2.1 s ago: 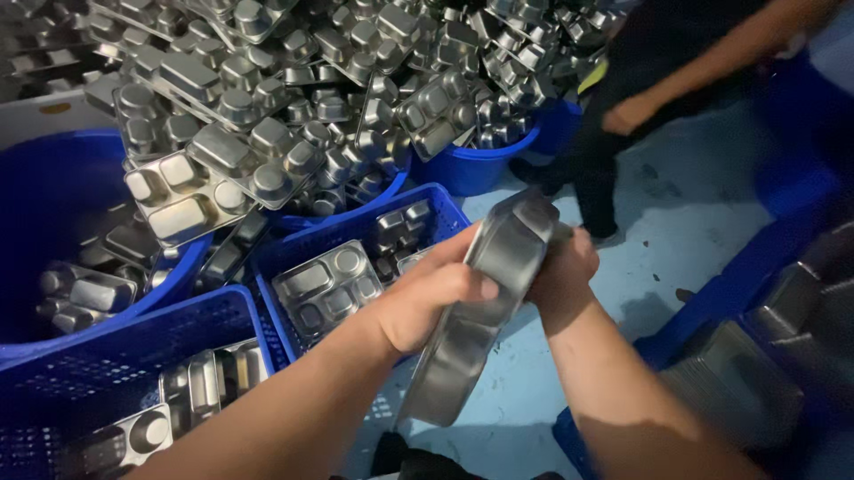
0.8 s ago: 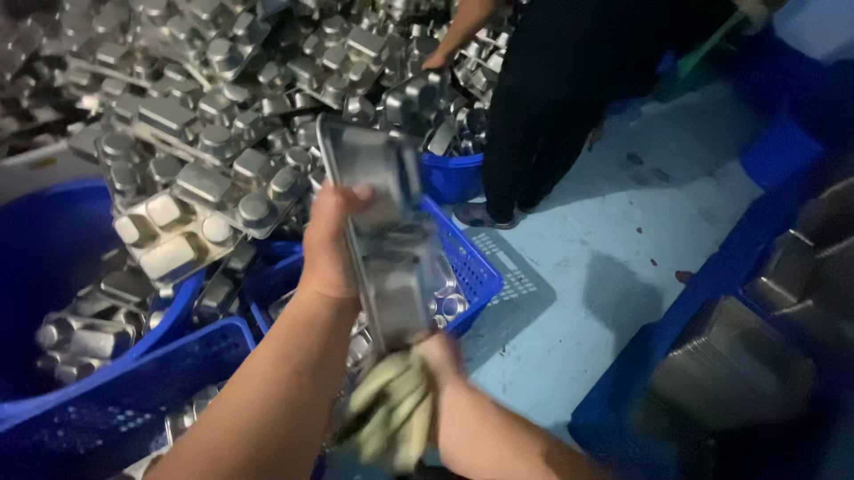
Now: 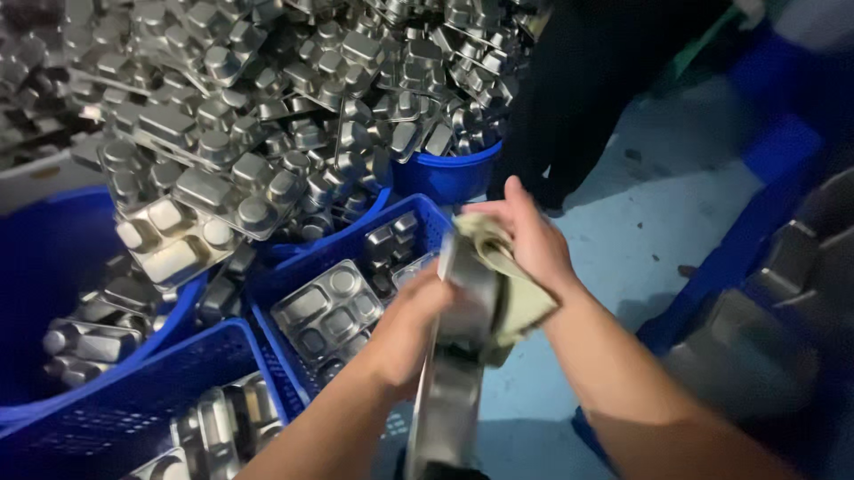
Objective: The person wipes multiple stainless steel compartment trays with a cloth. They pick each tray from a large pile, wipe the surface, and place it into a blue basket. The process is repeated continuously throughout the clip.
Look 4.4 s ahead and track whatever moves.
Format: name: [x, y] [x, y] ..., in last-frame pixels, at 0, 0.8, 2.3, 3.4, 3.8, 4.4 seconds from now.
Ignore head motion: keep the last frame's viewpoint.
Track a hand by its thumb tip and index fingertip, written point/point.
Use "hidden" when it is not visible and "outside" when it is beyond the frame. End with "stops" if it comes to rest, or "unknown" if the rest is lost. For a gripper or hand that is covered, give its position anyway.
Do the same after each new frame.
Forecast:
stainless steel compartment tray: [456, 349] [434, 269] [336, 360] [278, 349] [223, 322] [182, 413]
pale yellow-green cloth: [507, 287] [566, 215] [215, 382] [266, 245] [247, 267] outside
left hand: [460, 294]/[488, 261] [458, 279]/[468, 199] [160, 301]/[202, 297] outside/[19, 326] outside [2, 443]/[1, 427]
right hand: [490, 197]/[467, 202] [575, 187]/[528, 189] [186, 356]/[185, 329] [229, 275]/[245, 258] [256, 295]/[253, 278] outside

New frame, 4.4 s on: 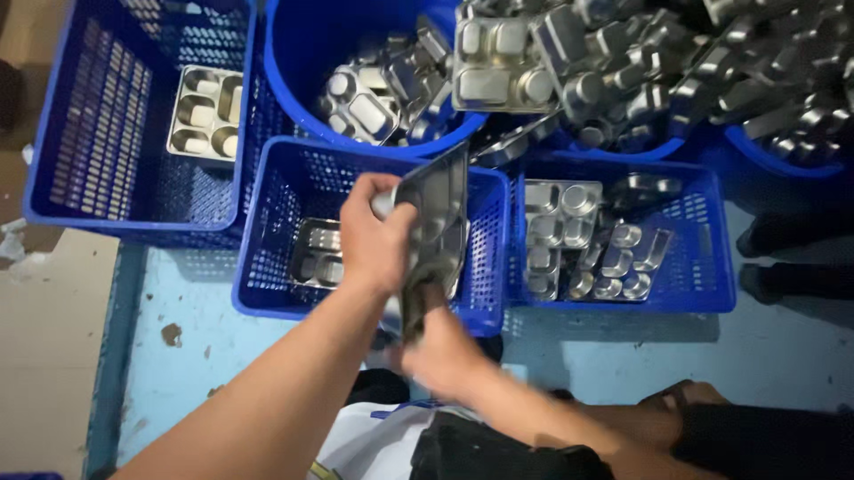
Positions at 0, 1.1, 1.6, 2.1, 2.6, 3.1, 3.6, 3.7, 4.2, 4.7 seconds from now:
stainless steel compartment tray: [430, 237] [453, 238] stops
pale yellow-green cloth: [416, 309] [494, 346] [604, 285] [778, 280] [743, 264] [837, 177] [782, 191] [760, 177] [761, 217] [710, 233]
left hand: [405, 205]/[398, 189] [398, 288]/[368, 279] [595, 264]/[590, 262] [779, 288]/[773, 278] [745, 256]/[734, 239] [785, 125]/[768, 111] [808, 152]/[792, 113] [781, 149]/[755, 112] [825, 168]/[777, 136] [681, 205]/[676, 194]
right hand: [398, 341]/[402, 304] [488, 342]/[501, 326] [631, 293]/[634, 281] [783, 307]/[774, 279] [823, 246]/[813, 233] outside [788, 150]/[769, 153] [773, 171]/[764, 171] [753, 201]/[730, 209] [767, 216]/[757, 207]

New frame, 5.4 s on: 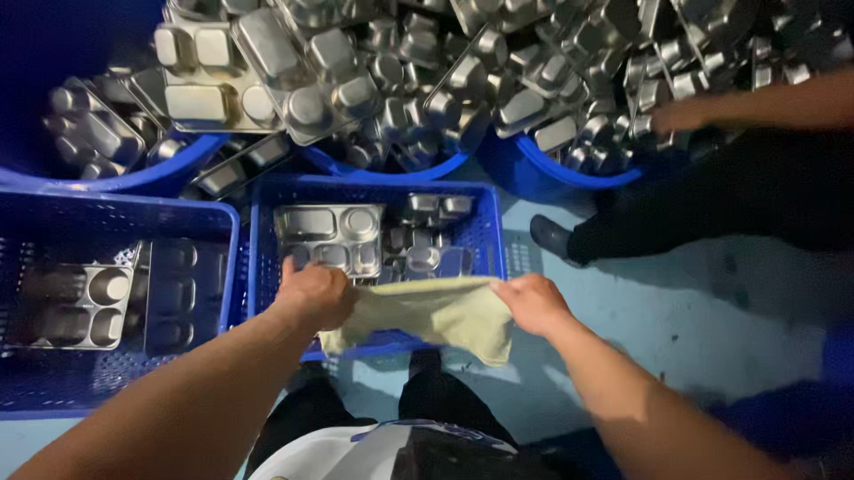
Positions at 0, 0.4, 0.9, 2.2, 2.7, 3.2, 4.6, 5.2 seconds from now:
stainless steel compartment tray: [328, 240] [328, 240] [328, 240] [374, 236] [408, 168] [425, 269] [537, 353] [597, 452]
pale yellow-green cloth: [424, 317] [397, 303] [399, 299] [475, 291] [479, 271] [502, 113] outside outside
left hand: [351, 304]/[346, 300] [408, 346]/[400, 337] [407, 315]/[400, 298] [385, 271]/[391, 260] [352, 256]/[267, 171] [401, 153]/[467, 128] [604, 400]/[613, 307] outside
right hand: [494, 289]/[507, 305] [410, 299]/[404, 305] [436, 309]/[419, 316] [510, 263]/[473, 263] [500, 240]/[497, 192] [458, 255]/[481, 121] outside [769, 463]/[643, 423]

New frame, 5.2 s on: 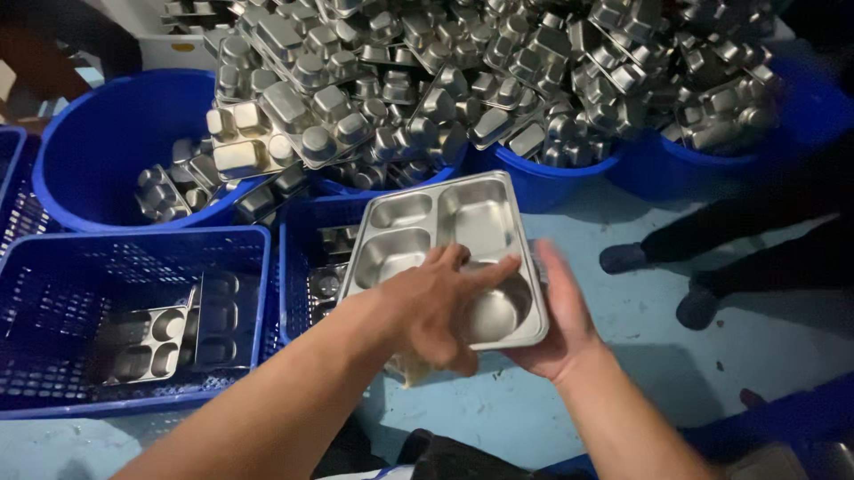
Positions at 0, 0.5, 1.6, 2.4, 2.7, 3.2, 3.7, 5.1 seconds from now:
stainless steel compartment tray: [444, 260] [389, 215] [339, 180] [389, 174] [390, 151] [379, 161] [378, 145] [366, 128]
pale yellow-green cloth: [414, 367] [423, 320] [294, 135] [369, 120] [393, 70] [406, 140] [461, 135] [330, 227]
left hand: [457, 373]/[514, 261] [328, 190]/[313, 190] [289, 131]/[306, 130] [324, 88]/[356, 97] [327, 89]/[361, 101] [322, 96]/[347, 65] [332, 87]/[353, 35] [380, 97]/[373, 51]
right hand: [545, 251]/[485, 256] [434, 263]/[427, 266] [281, 209]/[307, 125] [402, 100]/[384, 89] [395, 101]/[420, 62] [423, 102]/[420, 106] [423, 125]/[431, 124] [325, 250]/[314, 173]

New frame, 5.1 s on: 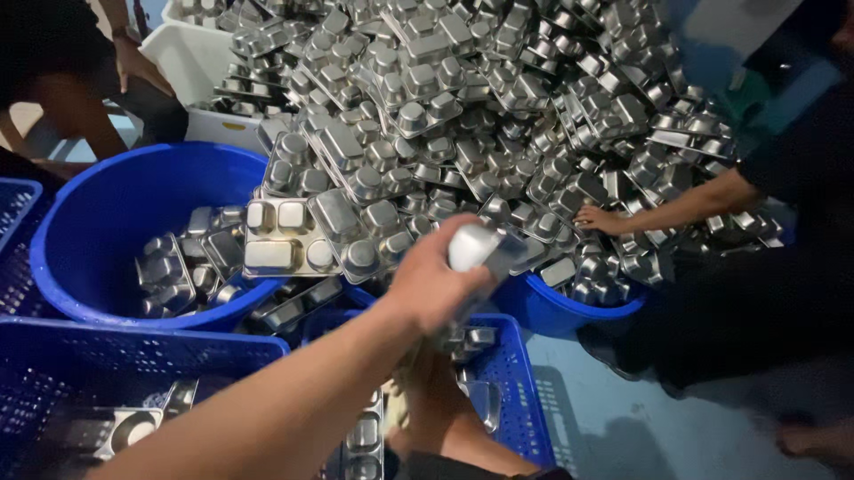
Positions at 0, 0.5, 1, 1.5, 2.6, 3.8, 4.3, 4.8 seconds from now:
stainless steel compartment tray: [460, 300] [447, 312] [435, 305] [368, 319] outside outside outside outside
pale yellow-green cloth: [400, 396] [404, 386] [404, 377] [417, 355] outside [387, 472] outside outside
left hand: [491, 283]/[479, 227] [422, 267]/[423, 232] [376, 304]/[385, 266] [278, 310]/[320, 308] outside/[283, 455] outside outside outside
right hand: [389, 421]/[392, 333] [419, 389]/[419, 381] [407, 369]/[404, 349] [442, 375]/[434, 348] outside outside/[411, 476] outside outside

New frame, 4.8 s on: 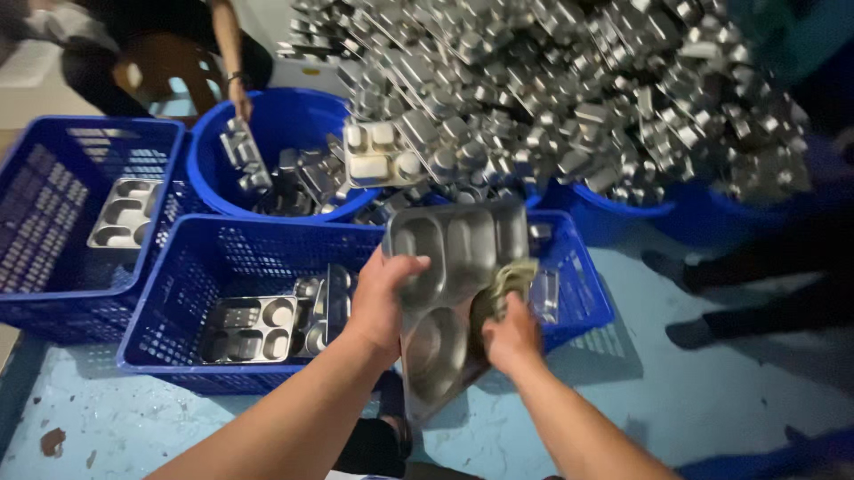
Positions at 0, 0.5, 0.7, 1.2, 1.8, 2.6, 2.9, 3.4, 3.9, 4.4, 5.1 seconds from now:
stainless steel compartment tray: [456, 300] [428, 261] [400, 266] [283, 223] [266, 258] [364, 257] [391, 257] [381, 237] [384, 259] [356, 246] [373, 281]
pale yellow-green cloth: [510, 287] [455, 281] [432, 278] [375, 272] [289, 217] [386, 263] [423, 245] [403, 293] [421, 336] [384, 280] [428, 289]
left hand: [413, 258]/[418, 240] [389, 313]/[389, 235] [342, 336]/[362, 241] [147, 175]/[201, 181] [282, 177]/[296, 206] [393, 225]/[393, 249] [428, 233]/[423, 260] [354, 179]/[374, 207] [364, 174]/[383, 199] [329, 186]/[353, 215] [349, 198]/[369, 231]
right hand: [486, 314]/[493, 298] [486, 215]/[456, 226] [469, 207]/[454, 212] [389, 220]/[374, 229] [283, 242]/[300, 202] [406, 234]/[371, 249] [433, 244]/[413, 248] [409, 311]/[409, 256] [404, 314]/[398, 315] [386, 316]/[380, 279] [435, 256]/[415, 260]

